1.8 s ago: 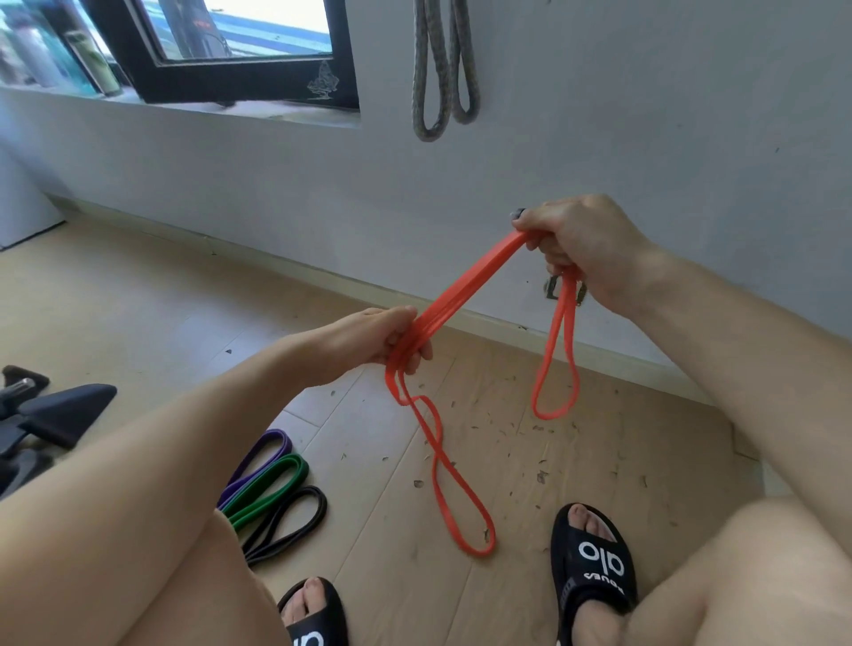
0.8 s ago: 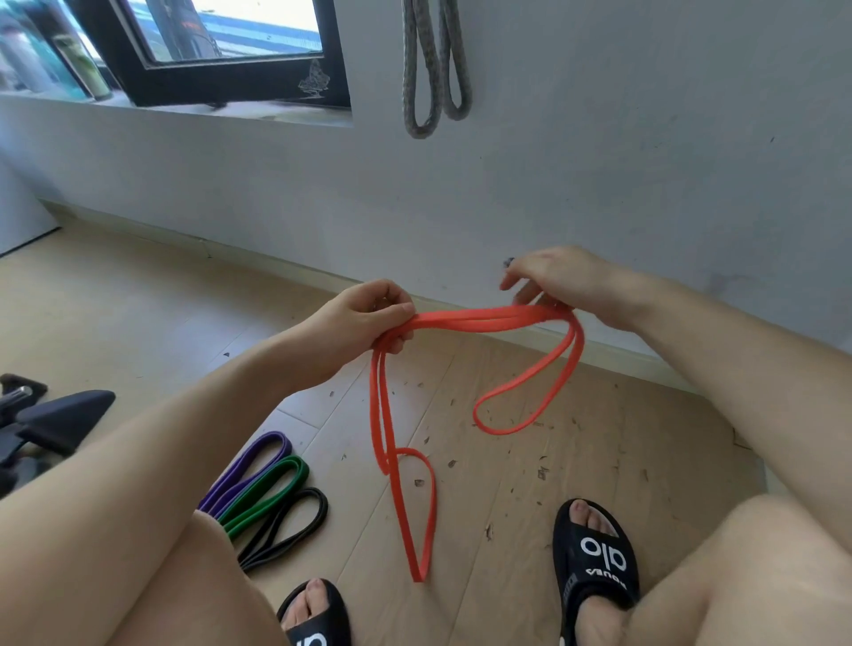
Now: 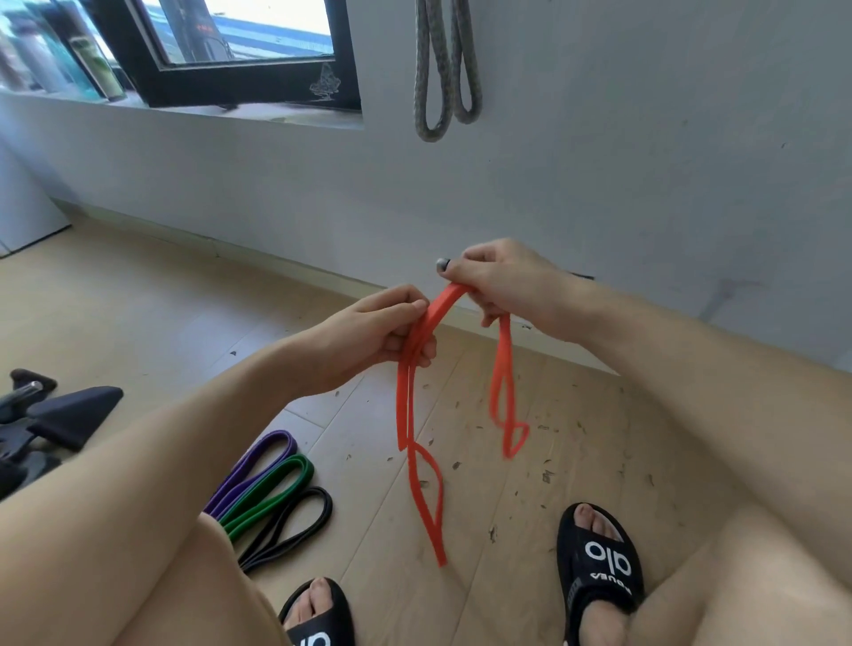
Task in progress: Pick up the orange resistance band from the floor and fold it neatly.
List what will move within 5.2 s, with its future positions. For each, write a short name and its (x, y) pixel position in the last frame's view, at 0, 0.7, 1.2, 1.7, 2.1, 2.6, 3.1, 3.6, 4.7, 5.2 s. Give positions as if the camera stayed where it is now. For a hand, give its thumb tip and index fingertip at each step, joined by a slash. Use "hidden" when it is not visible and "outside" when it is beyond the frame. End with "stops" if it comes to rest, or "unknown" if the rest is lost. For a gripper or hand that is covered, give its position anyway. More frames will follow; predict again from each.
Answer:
orange resistance band: (438, 309) (465, 292) (472, 319) (471, 299) (480, 323) (473, 291) (486, 295) (492, 339) (500, 348) (535, 357)
left hand: (421, 310)/(429, 330) (414, 297)/(414, 331) (431, 299)/(437, 337) (408, 323)/(421, 355) (421, 319)/(436, 346) (392, 341)/(403, 377) (399, 336)/(404, 352) (415, 334)/(415, 341) (419, 329)/(425, 341) (401, 325)/(415, 353)
right hand: (434, 263)/(460, 294) (495, 238)/(520, 256) (466, 270)/(466, 320) (480, 273)/(512, 298) (455, 285)/(463, 327) (479, 265)/(510, 293) (504, 269)/(536, 292) (439, 302)/(455, 352) (433, 302)/(447, 346) (475, 273)/(491, 291)

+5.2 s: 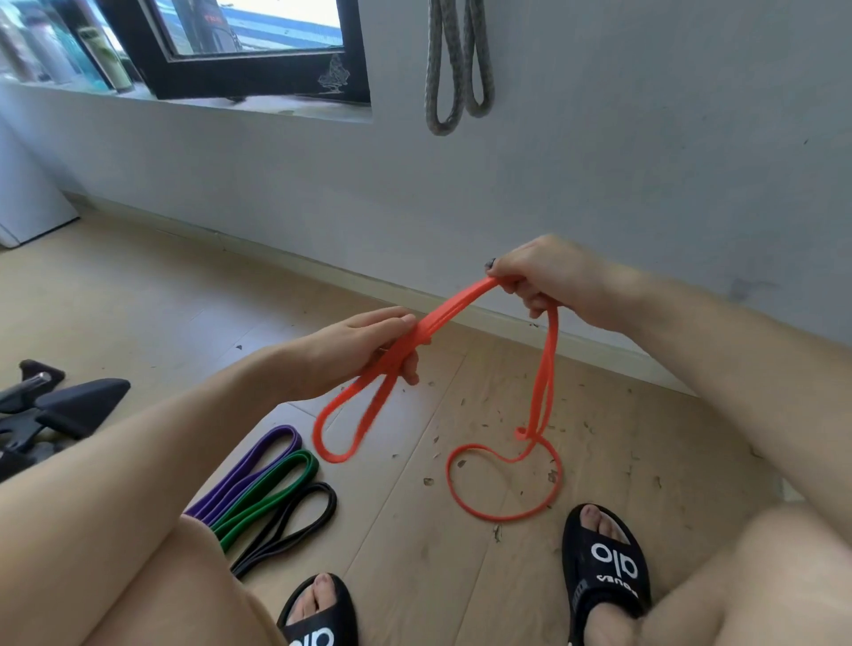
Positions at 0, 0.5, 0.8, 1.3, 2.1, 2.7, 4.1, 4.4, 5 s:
orange resistance band: (547, 357) (559, 359) (512, 392) (554, 376) (530, 396) (516, 401) (534, 402) (509, 406) (534, 373)
left hand: (410, 322)/(424, 351) (408, 333)/(414, 344) (433, 339)/(432, 352) (394, 338)/(401, 349) (419, 335)/(420, 350) (429, 333)/(426, 337) (387, 308)/(400, 309) (440, 357)/(442, 357) (346, 364)/(349, 374)
right hand: (486, 271)/(503, 289) (493, 288)/(508, 316) (438, 319)/(457, 345) (479, 296)/(493, 323) (444, 328)/(459, 352) (436, 332)/(446, 367) (473, 303)/(483, 327) (431, 324)/(439, 354) (507, 351)/(517, 351)

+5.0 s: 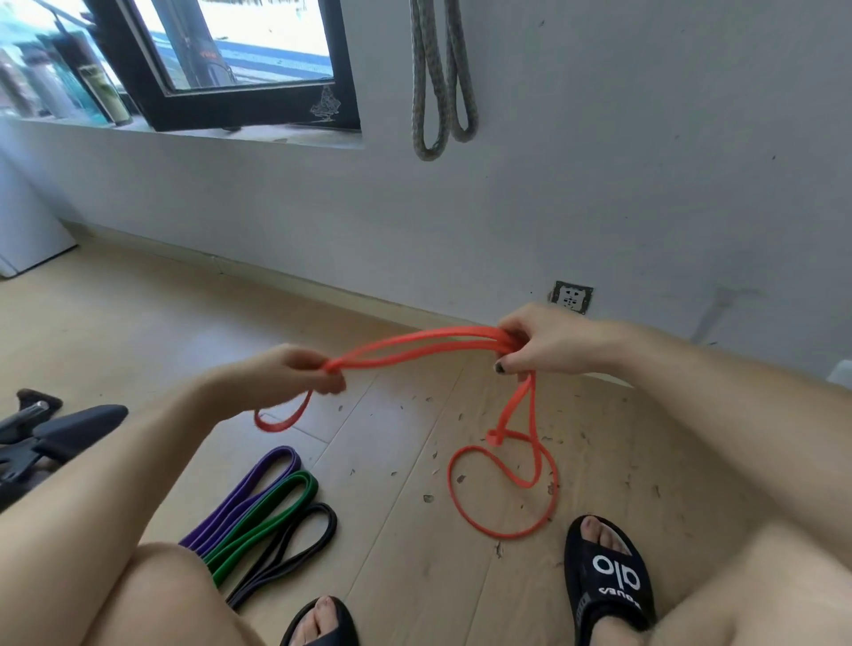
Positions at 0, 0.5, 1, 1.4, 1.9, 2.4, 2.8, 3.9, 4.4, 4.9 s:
orange resistance band: (524, 386) (490, 411) (494, 384) (452, 326) (447, 345) (441, 330) (443, 311) (427, 320) stops
left hand: (342, 384)/(345, 393) (434, 371)/(427, 362) (424, 330)/(416, 330) (359, 344)/(356, 346) (433, 364)/(429, 359) (383, 339)/(383, 344) (434, 380)/(431, 361) (434, 332)/(445, 327) (446, 333)/(449, 321) (475, 357)/(467, 341)
right hand: (497, 366)/(507, 365) (454, 351)/(442, 358) (463, 353)/(475, 350) (476, 356)/(496, 342) (441, 369)/(448, 356) (495, 362)/(498, 350) (444, 329)/(435, 303) (417, 293)/(437, 333) (419, 283)/(444, 322) (422, 280)/(441, 308)

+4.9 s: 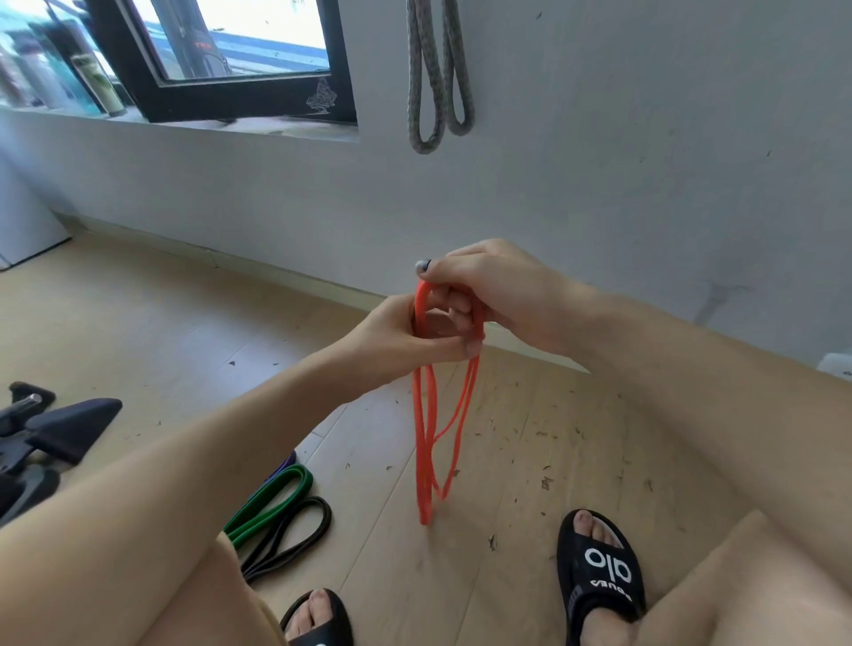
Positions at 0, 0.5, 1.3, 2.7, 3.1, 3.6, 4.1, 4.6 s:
orange resistance band: (422, 313) (429, 321) (410, 308) (435, 331) (429, 317) (435, 324) (447, 309) (458, 300)
left hand: (468, 349)/(461, 334) (466, 337)/(463, 342) (425, 317)/(427, 325) (435, 353)/(435, 357) (435, 328)/(431, 341) (435, 342)/(443, 348) (424, 354)/(428, 349) (408, 341)/(412, 345)
right hand: (415, 271)/(434, 300) (435, 240)/(445, 275) (482, 242)/(476, 246) (472, 222)/(491, 256) (493, 280)/(492, 305) (410, 281)/(421, 301) (458, 238)/(477, 270) (497, 248)/(524, 286)

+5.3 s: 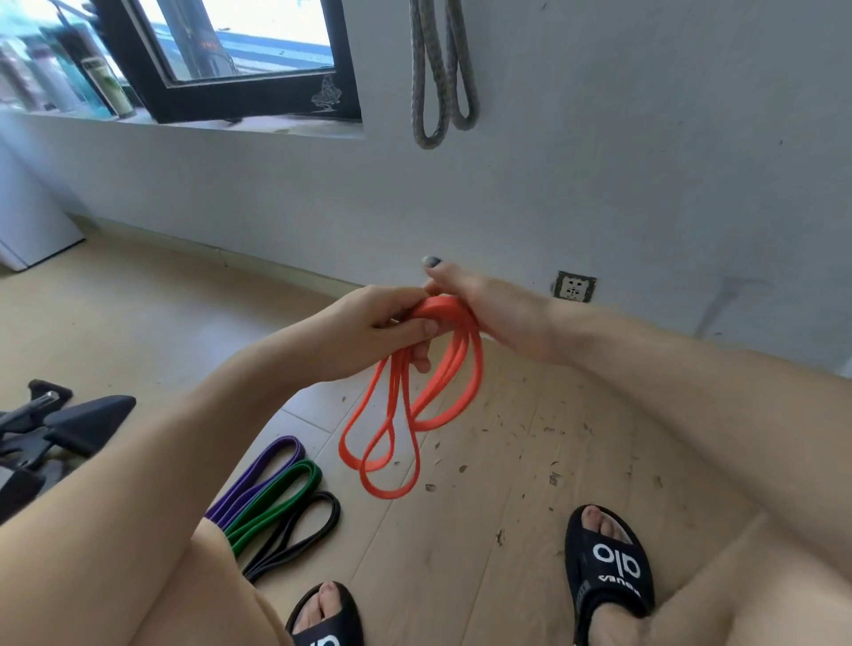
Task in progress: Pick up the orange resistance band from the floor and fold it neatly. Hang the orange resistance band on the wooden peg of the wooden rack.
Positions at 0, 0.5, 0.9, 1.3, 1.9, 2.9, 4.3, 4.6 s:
orange resistance band: (442, 310) (428, 323) (441, 264) (469, 112) outside outside outside outside
left hand: (432, 325)/(434, 338) (421, 341)/(422, 344) (420, 282)/(420, 297) (434, 138)/(437, 154) outside outside outside outside
right hand: (427, 259)/(411, 329) (420, 298)/(448, 324) (448, 264)/(478, 296) (496, 102)/(521, 147) outside unknown

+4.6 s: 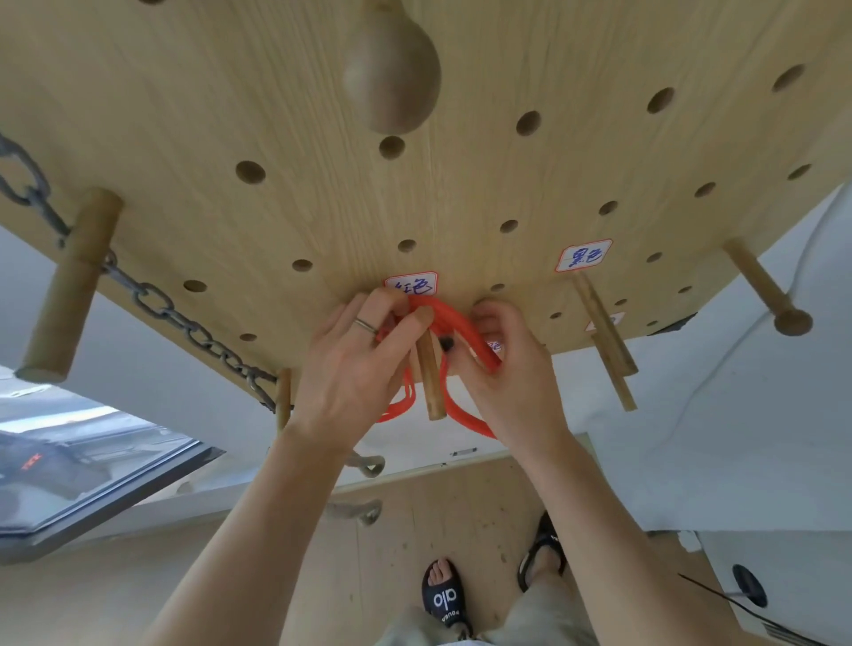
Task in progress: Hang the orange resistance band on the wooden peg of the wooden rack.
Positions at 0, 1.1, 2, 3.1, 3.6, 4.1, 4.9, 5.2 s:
left hand: (400, 325)/(421, 306) (397, 319)/(416, 306) (399, 318)/(418, 306) (405, 306)/(412, 300) (401, 303)/(404, 290) (397, 311)/(399, 298) (363, 365)/(347, 347) (379, 352)/(360, 353)
right hand: (446, 339)/(465, 321) (429, 384)/(435, 390) (459, 386)/(464, 387) (452, 330)/(473, 312) (455, 315)/(455, 308) (450, 317)/(459, 309) (432, 378)/(452, 378) (401, 384)/(417, 347)

